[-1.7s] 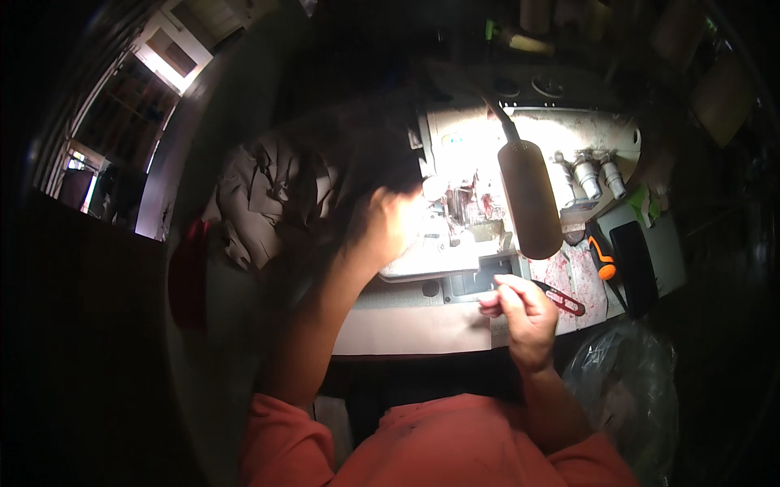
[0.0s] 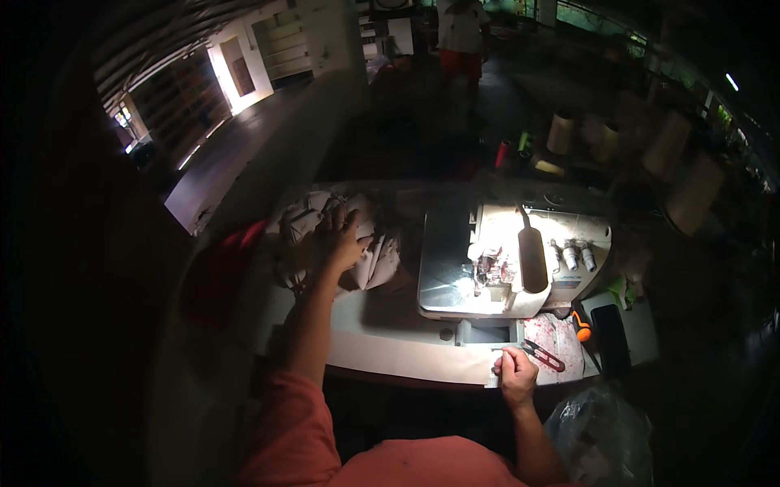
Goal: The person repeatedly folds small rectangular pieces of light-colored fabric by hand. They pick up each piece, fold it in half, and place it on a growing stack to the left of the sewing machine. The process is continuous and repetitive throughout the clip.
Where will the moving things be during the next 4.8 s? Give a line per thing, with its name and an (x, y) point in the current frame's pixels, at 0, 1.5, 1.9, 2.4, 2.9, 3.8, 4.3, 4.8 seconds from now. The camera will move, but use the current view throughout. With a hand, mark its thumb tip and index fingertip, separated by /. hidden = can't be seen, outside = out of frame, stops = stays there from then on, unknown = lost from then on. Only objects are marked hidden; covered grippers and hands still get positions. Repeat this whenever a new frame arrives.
beige fabric strip: (384, 357) (384, 357) (384, 357) (384, 357) (384, 354) (382, 357) (416, 364) (451, 385)
left hand: (368, 237)/(353, 210) outside (479, 376)/(461, 375) (480, 366)/(468, 362) (478, 358)/(472, 356) (270, 326)/(283, 305) (459, 387)/(462, 351) (463, 364)/(464, 356)
right hand: (505, 355)/(502, 351) (505, 354)/(501, 351) (503, 355)/(500, 351) (504, 354)/(501, 349) (520, 352)/(514, 347) (479, 365)/(470, 365) (476, 364)/(457, 365) (470, 378)/(475, 348)

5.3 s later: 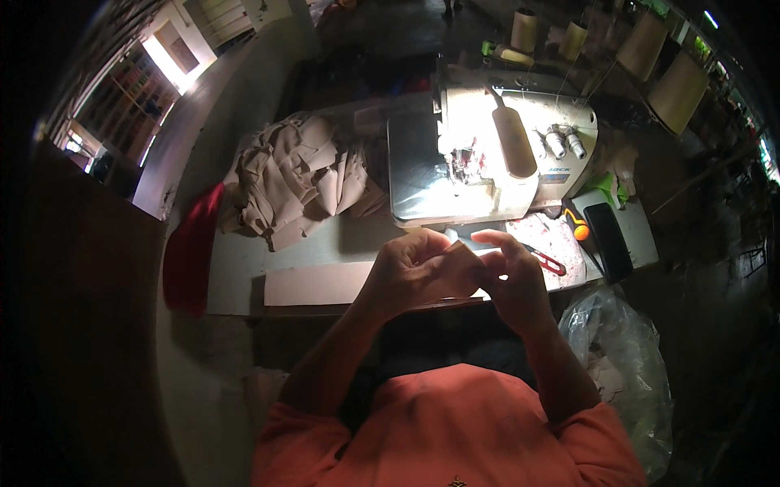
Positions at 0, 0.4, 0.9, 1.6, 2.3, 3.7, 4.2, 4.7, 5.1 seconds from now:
beige fabric strip: (453, 274) (450, 272) (432, 272) (446, 231) (439, 202) hidden hidden hidden hidden
beige fabric strip: (329, 284) (329, 284) (329, 284) (329, 284) (329, 284) (372, 281) (378, 280) (422, 282) (455, 283)
left hand: (448, 259)/(449, 253) (440, 253)/(442, 247) (434, 239)/(435, 235) (440, 219)/(443, 211) (433, 204)/(438, 188) (437, 263)/(436, 266) (352, 286)/(374, 271) (391, 273)/(392, 239) (463, 290)/(456, 249)
right hand: (470, 274)/(475, 243) (467, 268)/(464, 256) (459, 267)/(456, 265) (461, 248)/(460, 230) (462, 235)/(453, 224) (496, 258)/(490, 251) (462, 278)/(461, 274) (461, 273)/(447, 281) (469, 284)/(459, 280)

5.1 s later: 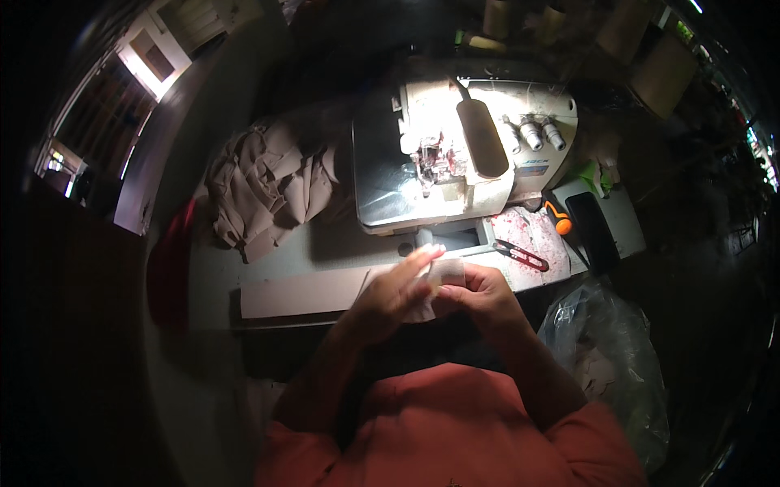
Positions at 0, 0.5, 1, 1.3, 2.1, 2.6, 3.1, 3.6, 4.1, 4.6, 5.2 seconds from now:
beige fabric strip: (429, 290) (419, 275) (414, 229) (407, 218) (347, 169) stops
beige fabric strip: (317, 292) (317, 292) (317, 292) (317, 292) (317, 292) (317, 292) (320, 295) (324, 296) (320, 290) (362, 287) (401, 280)
left hand: (437, 298)/(430, 252) (414, 255)/(416, 254) (411, 224)/(415, 208) (411, 204)/(412, 190) (353, 143)/(351, 136) (437, 275)/(431, 277) (416, 267)/(417, 271) (416, 269)/(416, 274) (225, 293)/(235, 268) (432, 298)/(404, 241) (406, 256)/(407, 256)
right hand: (444, 289)/(433, 286) (437, 281)/(432, 270) (431, 249)/(430, 231) (429, 232)/(421, 221) (497, 261)/(488, 255) (494, 261)/(484, 258) (441, 271)/(439, 259) (438, 266)/(440, 270) (451, 259)/(445, 264) (429, 279)/(419, 270) (420, 276)/(416, 253)

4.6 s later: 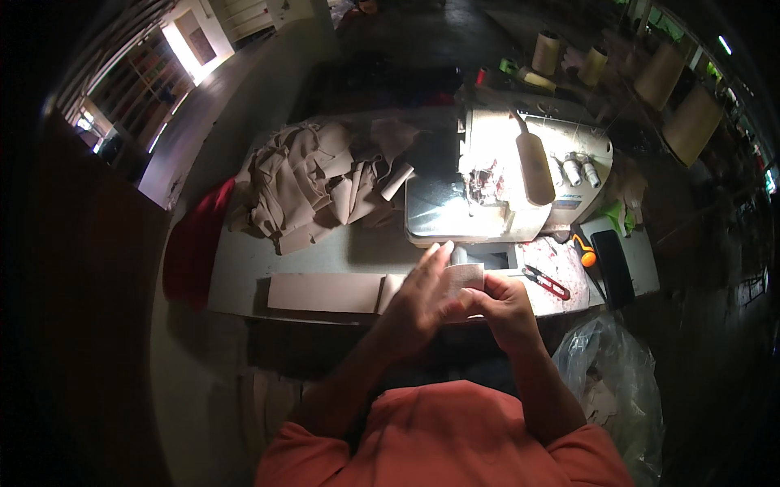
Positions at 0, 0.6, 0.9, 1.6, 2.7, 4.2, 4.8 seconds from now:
beige fabric strip: (408, 290) (443, 291) (443, 287) (447, 248) (408, 198) (389, 176) (389, 176)
beige fabric strip: (335, 292) (335, 292) (335, 292) (335, 292) (335, 292) (371, 300) (443, 296)
left hand: (468, 310)/(446, 253) (448, 268)/(449, 268) (446, 266)/(449, 265) (458, 225)/(457, 215) (439, 175)/(440, 158) (452, 307)/(446, 259) (450, 265)/(449, 264)
right hand: (466, 292)/(457, 283) (458, 288)/(456, 266) (459, 284)/(465, 253) (466, 256)/(465, 246) (493, 280)/(490, 275) (474, 276)/(460, 275) (463, 295)/(458, 283)

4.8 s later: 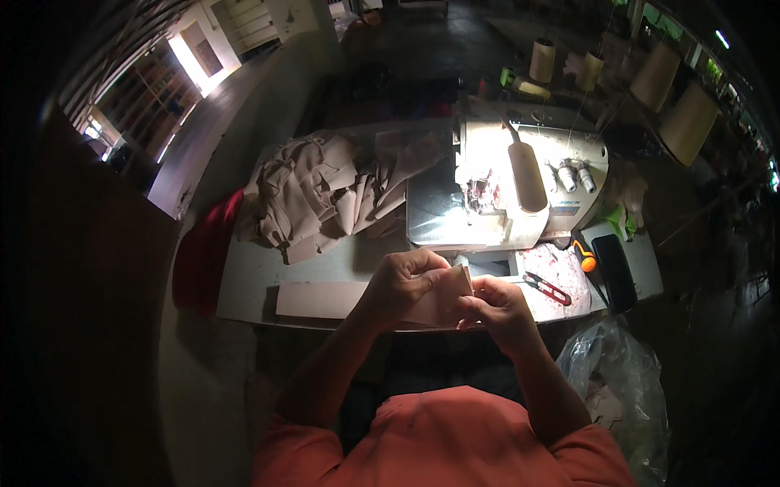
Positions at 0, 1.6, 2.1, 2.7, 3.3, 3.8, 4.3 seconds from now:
beige fabric strip: (435, 301) (387, 203) (392, 184) stops
beige fabric strip: (329, 300) (329, 300) (380, 302) (377, 299) (444, 302) (446, 282) (447, 253)
left hand: (447, 272)/(447, 272) (401, 167)/(399, 160) (471, 295)/(466, 297) (276, 290)/(287, 272) (462, 290)/(452, 259) (457, 246)/(454, 240) (456, 228)/(459, 218)
right hand: (461, 301)/(456, 289) (513, 291)/(507, 284) (515, 296)/(508, 292) (493, 286)/(484, 285) (469, 304)/(461, 293) (469, 276)/(463, 267) (470, 254)/(464, 243)

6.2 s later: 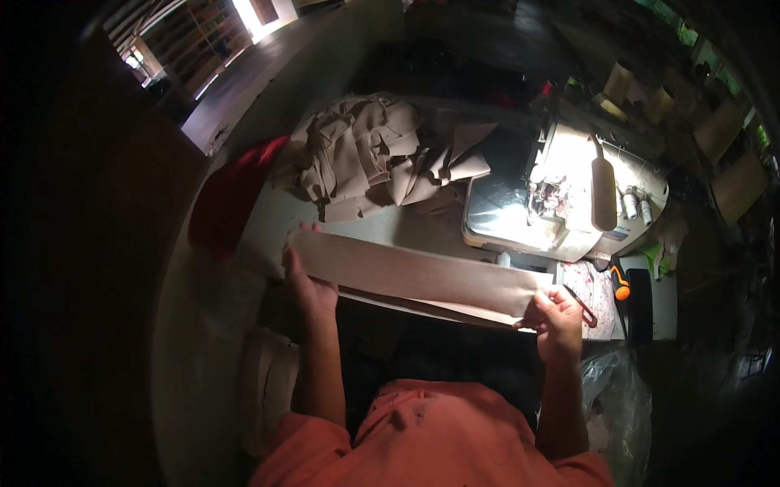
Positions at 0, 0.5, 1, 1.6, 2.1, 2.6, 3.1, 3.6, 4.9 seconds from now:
beige fabric strip: (417, 276) (452, 290) (492, 288) (496, 239) (470, 214) (449, 170) stops
beige fabric strip: (414, 308) (414, 308) (414, 308) (414, 308) (414, 308) (414, 308) (419, 279) (419, 283) (500, 246)
left hand: (293, 248)/(312, 226) (516, 326)/(508, 261) (507, 259)/(502, 260) (512, 226)/(514, 214) (491, 193)/(493, 185) (511, 306)/(504, 298) (472, 315)/(475, 320) (461, 297)/(453, 257) (505, 234)/(508, 219)
right hand: (539, 297)/(533, 292) (515, 301)/(503, 295) (514, 296)/(510, 291) (515, 255)/(510, 243) (534, 279)/(528, 268) (560, 304)/(553, 297) (517, 292)/(515, 292) (513, 283)/(500, 281) (514, 263)/(515, 249)

